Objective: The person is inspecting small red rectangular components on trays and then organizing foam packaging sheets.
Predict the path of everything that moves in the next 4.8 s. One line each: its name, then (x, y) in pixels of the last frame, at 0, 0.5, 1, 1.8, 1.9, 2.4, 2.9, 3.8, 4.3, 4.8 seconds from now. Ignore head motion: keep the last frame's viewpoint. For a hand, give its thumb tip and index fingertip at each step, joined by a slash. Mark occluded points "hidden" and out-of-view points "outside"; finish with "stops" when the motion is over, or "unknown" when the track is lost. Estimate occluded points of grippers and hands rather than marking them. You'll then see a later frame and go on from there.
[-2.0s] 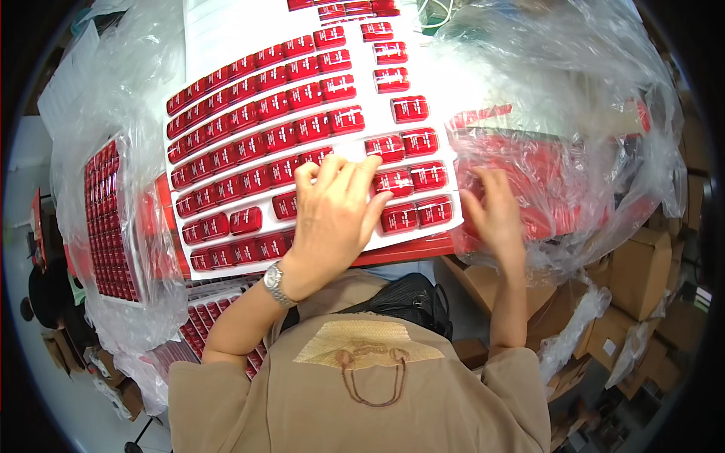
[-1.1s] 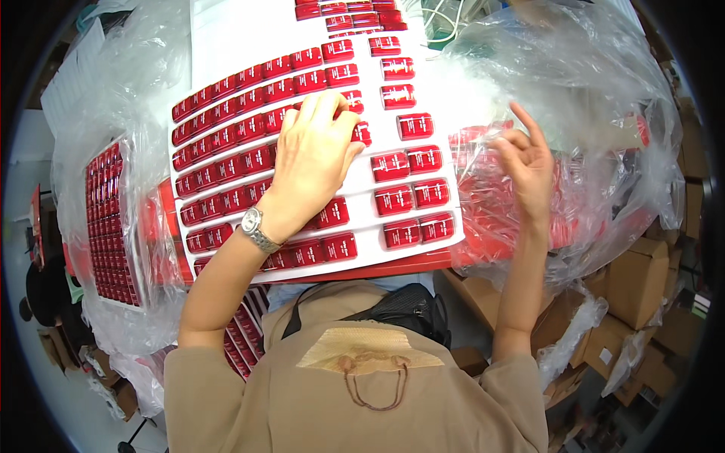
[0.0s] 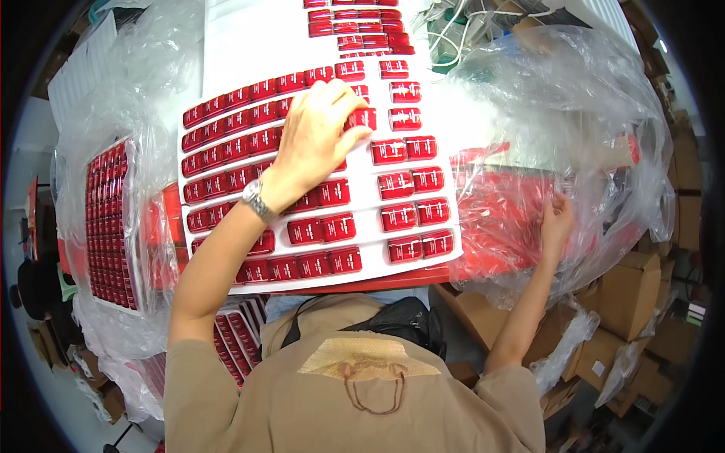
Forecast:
red rectangular component: (360, 119) (384, 148) (384, 120) stops
red rectangular component: (357, 93) (357, 93) (355, 94) (362, 92) (379, 92) stops
red rectangular component: (349, 70) (349, 70) (349, 70) (349, 70) (355, 72) (388, 82) (366, 68) stops
red rectangular component: (319, 75) (319, 75) hidden hidden hidden hidden hidden (328, 76) (318, 102) (357, 149)
clear plastic cover: hidden hidden hidden hidden hidden hidden hidden (385, 79) (378, 87) (366, 143)
left hand: (372, 135)/(365, 113) (383, 168)/(382, 139) (352, 101)/(345, 81) (367, 100)/(361, 79) (377, 94)/(373, 78) (387, 97)/(382, 77) (364, 75)/(357, 60) (314, 98)/(313, 75) (309, 123)/(311, 94) (345, 165)/(353, 139)
right hand: (547, 197)/(557, 192) (501, 154)/(490, 143) (558, 201)/(565, 196) (501, 139)/(506, 125) (490, 148)/(496, 132) (441, 66)/(442, 50) (567, 181)/(579, 182) (398, 65)/(389, 54) (385, 66)/(354, 65) (355, 129)/(371, 126)

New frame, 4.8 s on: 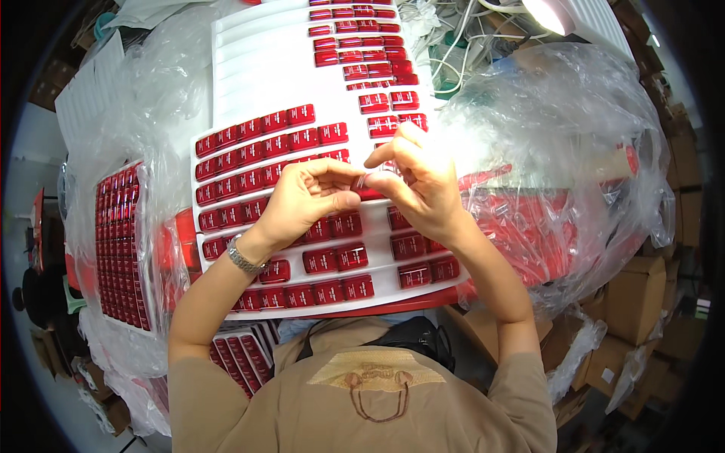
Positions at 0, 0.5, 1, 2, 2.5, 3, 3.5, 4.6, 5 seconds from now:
red rectangular component: (368, 185) (400, 173) (347, 105) stops
red rectangular component: (333, 133) (333, 133) (333, 133) (355, 129) stops
red rectangular component: hidden hidden (338, 161) (338, 161) (373, 170) (363, 156) stops
red rectangular component: hidden hidden (309, 166) hidden hidden hidden (344, 192) (330, 162) (330, 162)
red rectangular component: (341, 192) (341, 192) (341, 192) (341, 192) (341, 192) (341, 192) hidden (371, 219) (368, 187)
clear plastic cover: (376, 178) (421, 162) hidden hidden hidden hidden hidden hidden hidden
left hand: (357, 199)/(363, 173) (384, 197)/(383, 166) (337, 111)/(331, 95) (356, 136)/(347, 114) (369, 186)/(370, 164) (364, 168)/(358, 143) (353, 208)/(343, 180) (369, 239)/(371, 211) (362, 200)/(358, 172)
right hand: (366, 167)/(380, 163) (434, 129)/(420, 124) (510, 181)/(514, 166) (478, 195)/(479, 184) (397, 161)/(406, 140) (496, 224)/(497, 212) (419, 201)/(412, 183) (389, 210)/(401, 197) (525, 190)/(535, 180)

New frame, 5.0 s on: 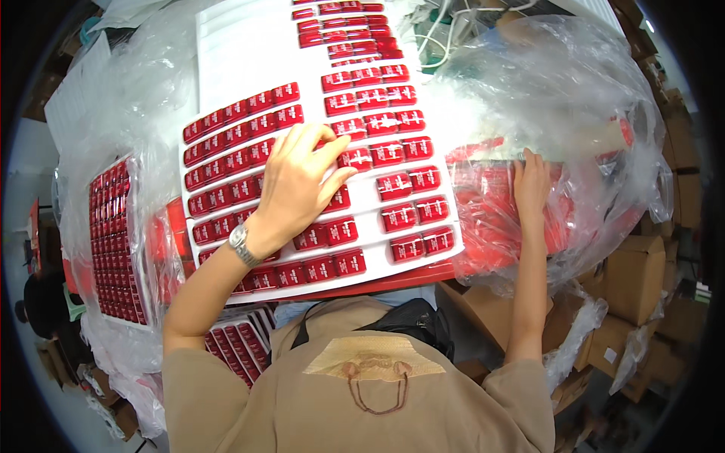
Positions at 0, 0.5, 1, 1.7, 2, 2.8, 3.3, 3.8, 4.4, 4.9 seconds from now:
red rectangular component: (336, 198) (357, 207) (362, 191) stops
red rectangular component: (296, 173) (296, 173) (300, 174) (306, 175) (321, 167) stops
red rectangular component: (308, 206) (308, 206) (308, 206) (308, 206) (308, 206) (326, 202) (340, 204) (329, 198) stops
red rectangular component: (341, 231) (341, 231) (341, 231) (341, 231) (341, 231) (341, 231) (341, 231) (345, 229) (369, 224) (364, 224)
clear plastic cover: hidden hidden hidden hidden hidden (337, 175) (344, 205) (424, 214) hidden hidden
left hand: (349, 173)/(344, 144) (349, 223)/(347, 199) (340, 197)/(336, 172) (311, 189)/(303, 163) (318, 187)/(309, 165) (338, 217)/(311, 190) (333, 224)/(335, 186) (349, 240)/(342, 213) (370, 236)/(367, 213) (323, 250)/(316, 223)
right hand: (518, 163)/(528, 153) (382, 201)/(389, 168) (538, 201)/(544, 188) (480, 150)/(482, 136) (511, 140)/(519, 130) (354, 181)/(360, 177) (357, 209)/(357, 202) (434, 213)/(441, 201) (546, 149)/(563, 150) (491, 121)/(488, 118)

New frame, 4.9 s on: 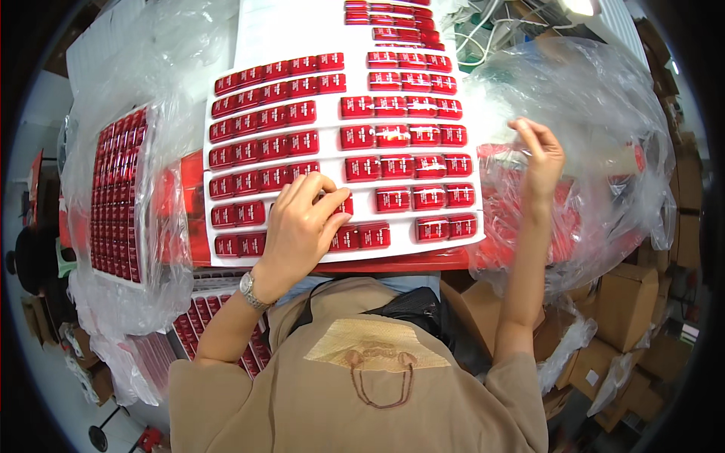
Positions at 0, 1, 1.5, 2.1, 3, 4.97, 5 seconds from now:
red rectangular component: (339, 204) (378, 286) (378, 286) (378, 286) hidden (299, 209) (298, 207)
red rectangular component: hidden hidden (304, 218) (334, 196) (362, 202) stops
clear plastic cover: (515, 131) (365, 203) (382, 187) hidden hidden hidden hidden
left hand: (347, 220)/(345, 191) (333, 212)/(331, 202) (318, 233)/(309, 202) (342, 211)/(336, 186) (397, 282)/(409, 265) (328, 224)/(330, 193) (314, 222)/(313, 192)
right hand: (522, 123)/(519, 120) (412, 160)/(407, 138) (379, 189)/(391, 176) (436, 151)/(441, 135) (558, 185)/(520, 182) (522, 176)/(515, 156) (521, 178)/(514, 159)

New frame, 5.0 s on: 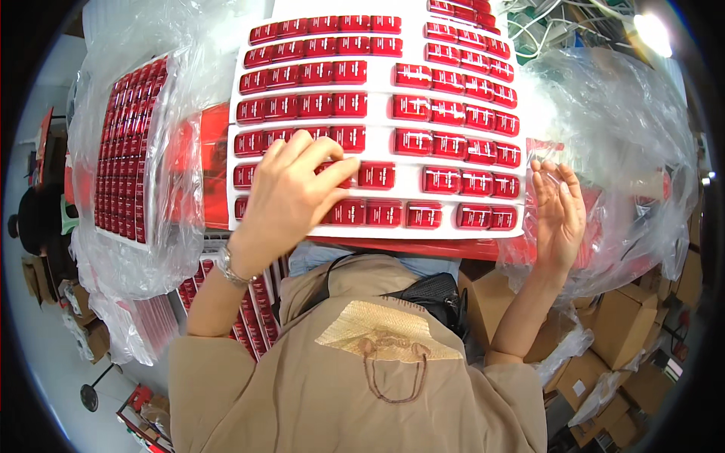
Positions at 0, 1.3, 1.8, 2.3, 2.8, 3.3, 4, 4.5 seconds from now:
red rectangular component: (336, 174) (370, 176) stops
red rectangular component: (383, 213) (410, 216) stops
red rectangular component: (349, 212) hidden (347, 212) (386, 228) (361, 216) (371, 214) stops
red rectangular component: (310, 208) (310, 208) (310, 208) (310, 208) (319, 210) (329, 211) (336, 211) (338, 212)
left hand: (352, 192)/(355, 159) (396, 228)/(403, 200) (350, 231)/(353, 198) (395, 247)/(384, 210) (360, 226)/(365, 197) (337, 230)/(332, 199) (337, 227)/(335, 198) (291, 190)/(285, 155)
right hand: (564, 180)/(560, 161) (598, 168)/(596, 164) (546, 150)/(553, 139) (502, 185)/(502, 183) (552, 150)/(555, 144) (527, 159)/(533, 166) (562, 141)/(573, 137) (572, 149)/(562, 127)

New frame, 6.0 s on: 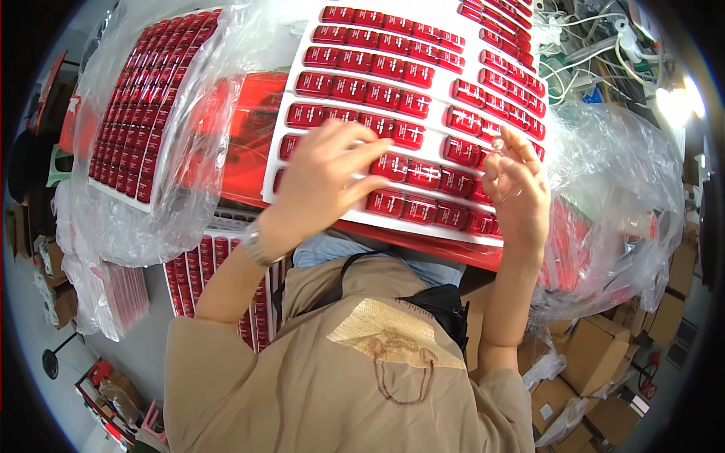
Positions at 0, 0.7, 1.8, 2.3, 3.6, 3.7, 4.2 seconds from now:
red rectangular component: hidden (338, 211) (357, 211) (346, 195) hidden hidden hidden
red rectangular component: (290, 147) (290, 147) hidden (313, 151) (386, 180) (388, 186) hidden
left hand: (383, 187)/(387, 149) (338, 226)/(339, 190) (370, 238)/(379, 203) (315, 165)/(317, 138) (388, 207)/(381, 164) (390, 211)/(380, 170) (319, 214)/(321, 184)
right hand: (514, 152)/(506, 130) (349, 231)/(338, 188) (355, 211)/(396, 205) (537, 174)/(542, 169) (511, 148)/(487, 157) (428, 155)/(417, 168) (496, 142)/(488, 120)

